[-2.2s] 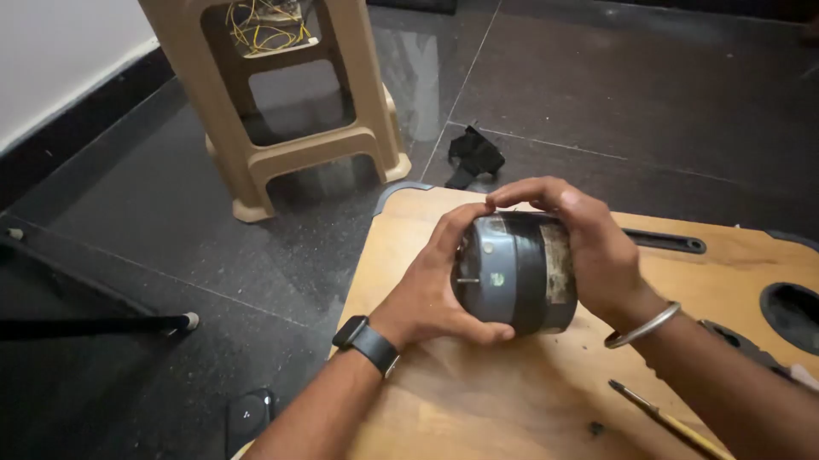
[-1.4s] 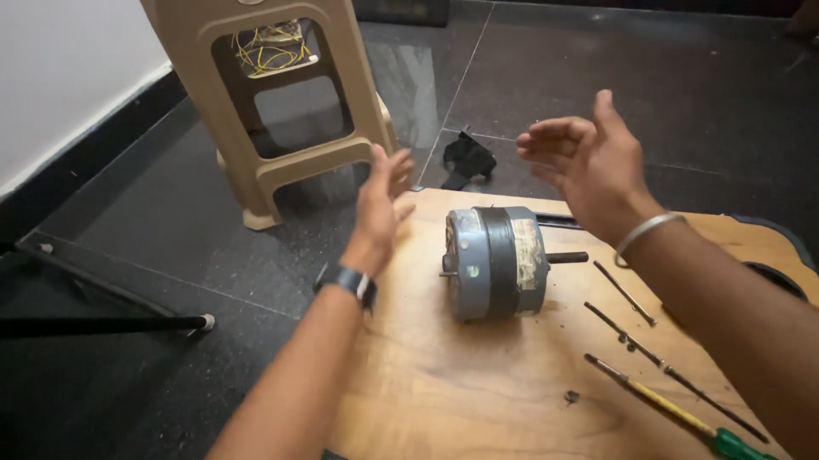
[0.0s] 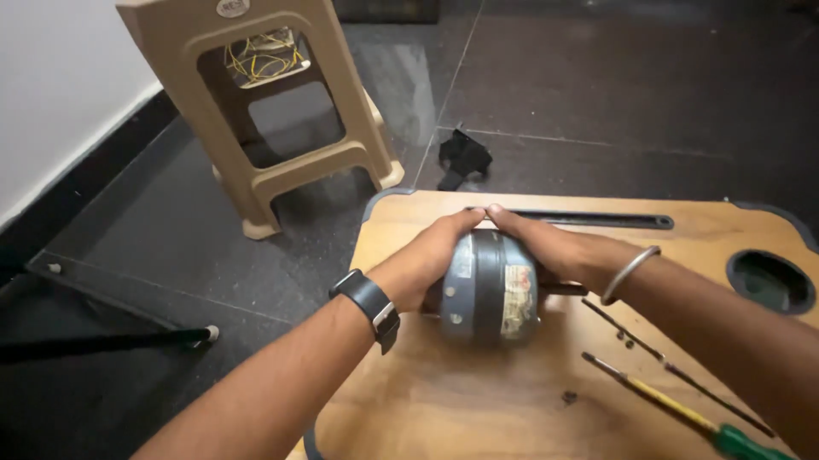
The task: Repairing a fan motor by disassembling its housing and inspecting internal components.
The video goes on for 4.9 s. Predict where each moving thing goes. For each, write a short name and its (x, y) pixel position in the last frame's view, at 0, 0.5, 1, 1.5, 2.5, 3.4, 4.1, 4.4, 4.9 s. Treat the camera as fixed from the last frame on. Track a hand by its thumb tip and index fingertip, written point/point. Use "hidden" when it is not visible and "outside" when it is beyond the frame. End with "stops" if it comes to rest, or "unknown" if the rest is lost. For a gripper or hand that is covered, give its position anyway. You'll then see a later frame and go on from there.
blue-grey fan motor: (489, 286) (519, 273) (528, 272) (568, 282) (538, 277) (520, 276) (494, 275) (494, 268) (493, 275)
long thin metal bolt: (621, 275) (621, 275) (621, 275) (621, 275) (593, 265) (583, 244) (565, 228) (578, 223) (588, 230)
left hand: (476, 209)/(495, 246) (497, 236)/(497, 216) (501, 253)/(490, 203) (561, 238)/(546, 197) (522, 208)/(518, 204) (501, 239)/(464, 158) (509, 325)/(471, 203) (523, 317)/(447, 199) (524, 324)/(444, 204)
right hand: (495, 211)/(482, 249) (547, 228)/(534, 229) (556, 261)/(548, 235) (681, 252)/(670, 242) (645, 280)/(651, 268) (609, 239)/(606, 251) (572, 241)/(564, 220) (616, 247)/(595, 209) (622, 231)/(568, 216)

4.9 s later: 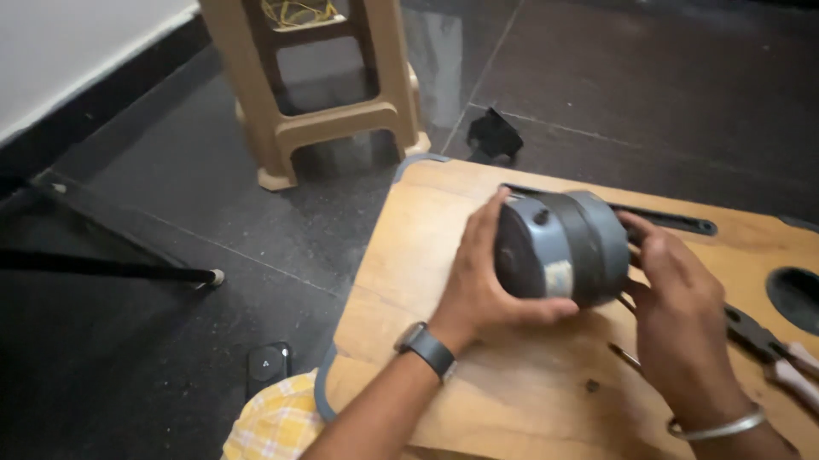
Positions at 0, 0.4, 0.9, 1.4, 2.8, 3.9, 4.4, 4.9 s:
long thin metal bolt: (629, 229) (630, 236) (634, 244) (639, 253) (662, 241) (634, 238) stops
left hand: (560, 310)/(492, 186) (561, 320)/(494, 192) (549, 331)/(488, 185) (543, 320)/(496, 197) (577, 294)/(499, 221) (590, 315)/(505, 238) (594, 299)/(505, 223) (593, 301)/(503, 225)
right hand: (675, 229)/(615, 213) (644, 242)/(623, 232) (650, 227)/(629, 229) (662, 244)/(640, 249) (727, 259)/(708, 264) (670, 248)/(660, 249) (676, 253)/(667, 253) (671, 248)/(657, 253)

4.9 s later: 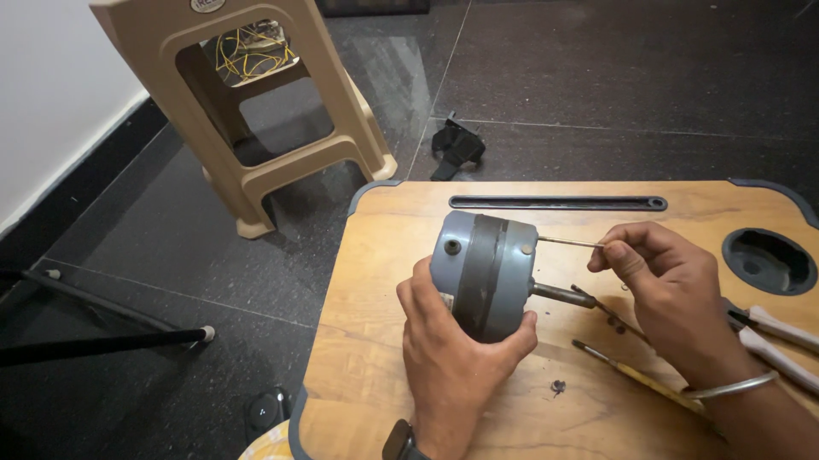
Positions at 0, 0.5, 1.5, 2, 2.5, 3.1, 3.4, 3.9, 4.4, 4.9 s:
blue-grey fan motor: (484, 276) (484, 277) (491, 289) (482, 287) (480, 297) (497, 301) (500, 307) (499, 311) (513, 325) (490, 277)
long thin metal bolt: (571, 243) (564, 242) (558, 247) (545, 238) (553, 254) hidden hidden hidden hidden hidden
left hand: (530, 316)/(432, 253) (529, 318)/(433, 254) (548, 334)/(437, 276) (475, 299)/(435, 223) (473, 319)/(439, 227) (473, 339)/(438, 231) (482, 339)/(443, 234) (448, 309)/(414, 253) (487, 260)/(493, 285) (487, 248)/(461, 224)
right hand: (608, 247)/(599, 252) (594, 249)/(587, 249) (589, 241)/(584, 264) (561, 232)/(567, 275) (555, 264)/(562, 265) (563, 275)/(510, 236) (567, 282)/(516, 244) (564, 330)/(559, 297) (574, 350)/(556, 338) (510, 338)/(539, 281)

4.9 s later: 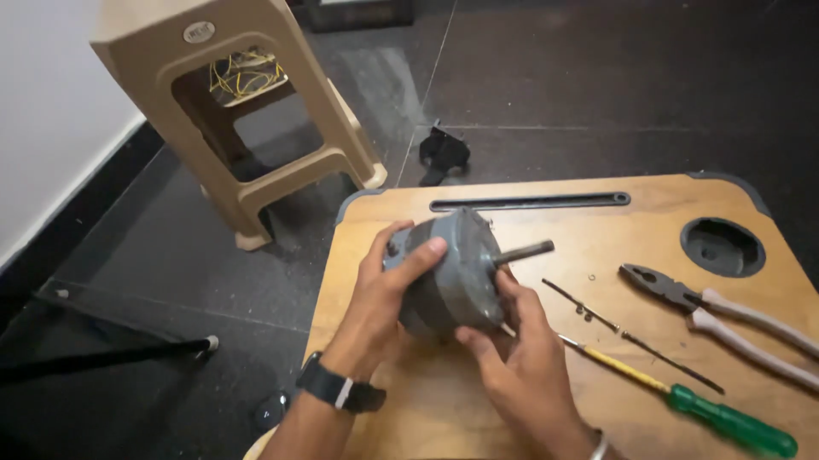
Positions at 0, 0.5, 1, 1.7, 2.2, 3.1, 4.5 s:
blue-grey fan motor: (445, 275) (434, 274) (446, 274) (430, 268) (438, 274) (437, 273) (433, 266)
long thin metal bolt: (581, 305) (581, 305) (581, 305) (581, 305) (579, 306) (535, 258) (504, 188)
left hand: (435, 248)/(419, 225) (412, 245)/(408, 219) (500, 286)/(401, 198) (434, 258)/(396, 212) (459, 270)/(413, 218) (481, 303)/(391, 224) (478, 322)/(402, 276)
right hand: (465, 332)/(494, 277) (461, 340)/(487, 286) (463, 338)/(511, 293) (726, 280)/(723, 268) (616, 323)/(625, 320) (589, 273)/(589, 263) (539, 173)/(534, 168)

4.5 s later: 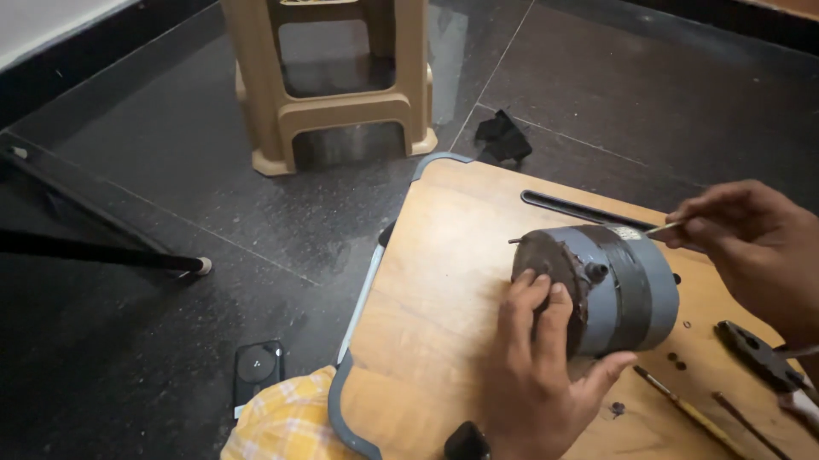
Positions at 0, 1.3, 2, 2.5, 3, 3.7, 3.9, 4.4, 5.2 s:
blue-grey fan motor: (596, 289) (645, 303) (626, 288) (638, 288) (631, 293) (623, 291) (625, 296) (636, 300) (635, 297)
long thin metal bolt: (665, 226) (690, 435) (720, 451) (713, 451) (720, 454) stops
green and yellow screwdriver: (704, 423) (704, 423) (704, 423) (704, 423) outside (771, 436) outside outside outside
left hand: (631, 364)/(559, 289) (707, 379)/(644, 240) (645, 302)/(622, 224) (678, 323)/(624, 227) (634, 356)/(607, 225) (599, 385)/(586, 224) (604, 387)/(576, 220) (606, 365)/(595, 233) (614, 361)/(593, 223)
right hand: (697, 222)/(692, 215) outside/(756, 459) outside outside (709, 407)/(709, 383) (737, 384)/(742, 378) outside outside outside

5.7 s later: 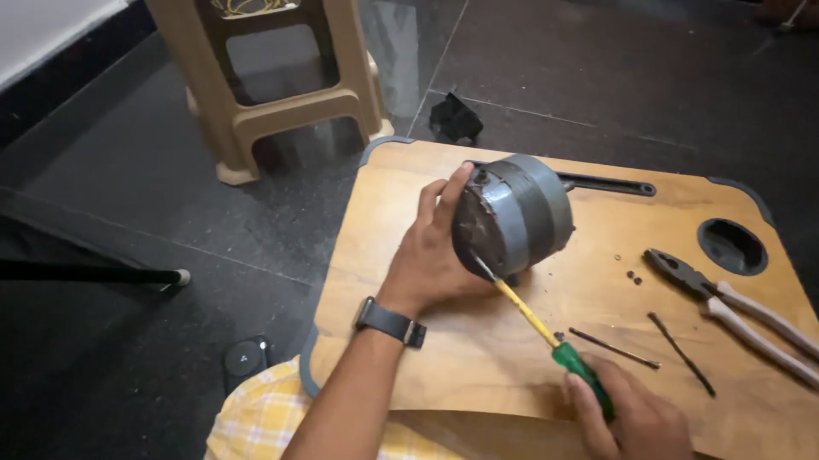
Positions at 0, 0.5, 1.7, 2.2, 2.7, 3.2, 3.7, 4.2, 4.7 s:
blue-grey fan motor: (512, 217) (508, 219) (523, 220) (512, 212) (513, 214) (513, 214) (520, 217) (546, 276) (534, 245)
green and yellow screwdriver: (557, 346) (524, 395) (636, 274) (628, 259) (646, 270) (666, 324) (699, 311) (741, 367) (737, 332)
left hand: (512, 282)/(463, 164) (508, 301)/(465, 167) (504, 275)/(479, 169) (494, 268)/(481, 158) (497, 265)/(477, 159) (497, 268)/(479, 161) (512, 281)/(484, 174) (483, 301)/(524, 250) (508, 309)/(510, 202)
right hand: (561, 409)/(568, 378) (551, 416)/(556, 380) (644, 282)/(649, 256) (651, 262)/(652, 240) (649, 282)/(652, 258) (672, 310)/(677, 290) (700, 318)/(708, 288) (749, 351)/(749, 334) (742, 355)/(736, 351)

